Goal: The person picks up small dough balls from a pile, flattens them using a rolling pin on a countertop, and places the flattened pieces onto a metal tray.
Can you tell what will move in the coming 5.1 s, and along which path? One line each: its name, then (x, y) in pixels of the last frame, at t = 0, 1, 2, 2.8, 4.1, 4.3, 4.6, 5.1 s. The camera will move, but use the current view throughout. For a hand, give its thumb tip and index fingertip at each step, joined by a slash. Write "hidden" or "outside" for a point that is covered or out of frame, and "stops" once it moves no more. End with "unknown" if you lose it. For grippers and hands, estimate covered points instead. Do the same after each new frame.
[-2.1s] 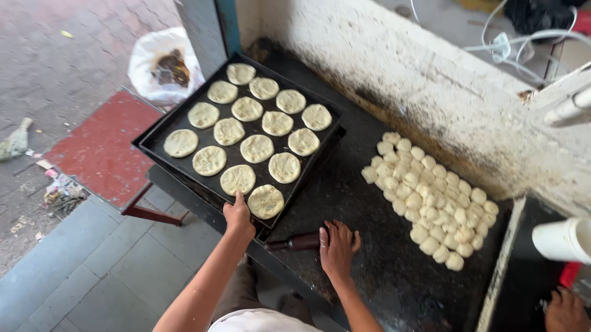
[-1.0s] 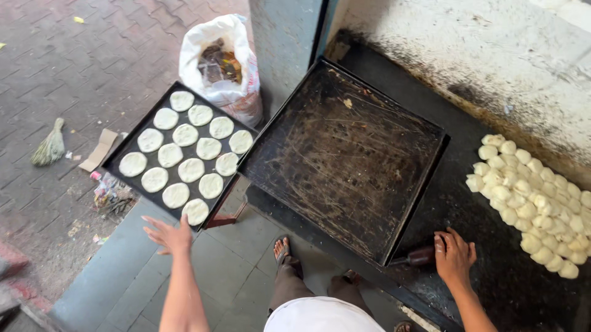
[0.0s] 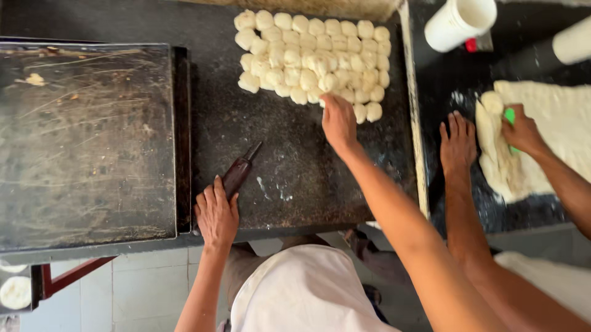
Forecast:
scratched dark metal tray: (78, 146) (78, 146) (78, 146) (54, 150) outside outside (59, 136) (71, 138)
dark wooden rolling pin: (235, 177) (229, 176) (273, 154) (273, 175) (188, 250) (249, 198) (306, 192) (245, 168)
small piece of dough: (326, 101) (268, 156) (280, 171) (277, 157) stops
left hand: (236, 195)/(216, 177) (233, 192)/(210, 179) (273, 160)/(248, 147) (103, 238)/(95, 243) outside outside (86, 225)/(49, 242) (256, 187)/(236, 176)
right hand: (325, 110)/(322, 100) (277, 155)/(262, 149) (289, 129)/(290, 129) (274, 212)/(280, 205) (197, 286)/(206, 252) (241, 236)/(255, 208) (299, 226)/(316, 209) (290, 157)/(289, 130)

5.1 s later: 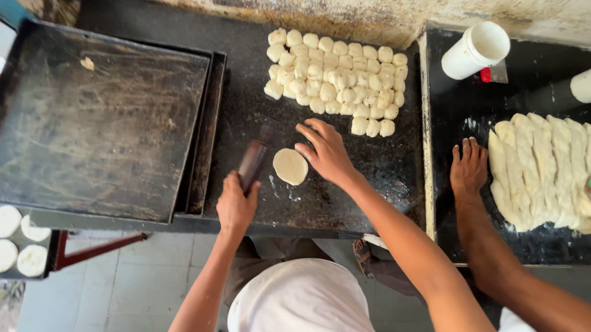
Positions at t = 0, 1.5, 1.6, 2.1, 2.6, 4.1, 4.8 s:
dark wooden rolling pin: (250, 166) (247, 165) (253, 163) (249, 163) (245, 168) (287, 150) (240, 164)
small piece of dough: (290, 166) (150, 197) (151, 196) stops
small piece of dough: hidden hidden hidden hidden (296, 141) (288, 163) (266, 180)
left hand: (258, 184)/(240, 171) (249, 188)/(234, 171) (251, 188)/(237, 170) (247, 187)/(231, 170) (247, 186)/(230, 170) (281, 156)/(268, 137) (244, 184)/(225, 171)
right hand: (292, 158)/(295, 133) (139, 227)/(139, 213) (130, 223)/(129, 207) (284, 112)/(287, 100) (302, 144)/(294, 134) (305, 130)/(304, 126) (247, 170)/(247, 168)

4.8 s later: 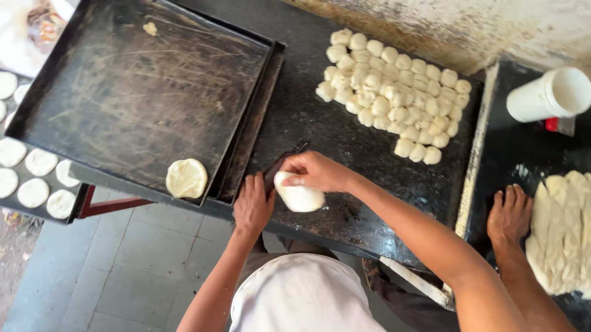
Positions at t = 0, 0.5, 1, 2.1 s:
dark wooden rolling pin: (275, 171) (281, 164) (287, 175) (286, 176)
small piece of dough: (299, 193) (199, 137) (208, 145) (208, 145)
small piece of dough: (325, 91) (325, 91) (327, 90) (327, 185)
left hand: (276, 191)/(260, 175) (271, 193)/(261, 177) (280, 194)/(266, 175) (286, 183)/(271, 167)
right hand: (285, 183)/(285, 179) (198, 147)/(210, 150) (333, 91)/(327, 82) (303, 206)/(320, 173)

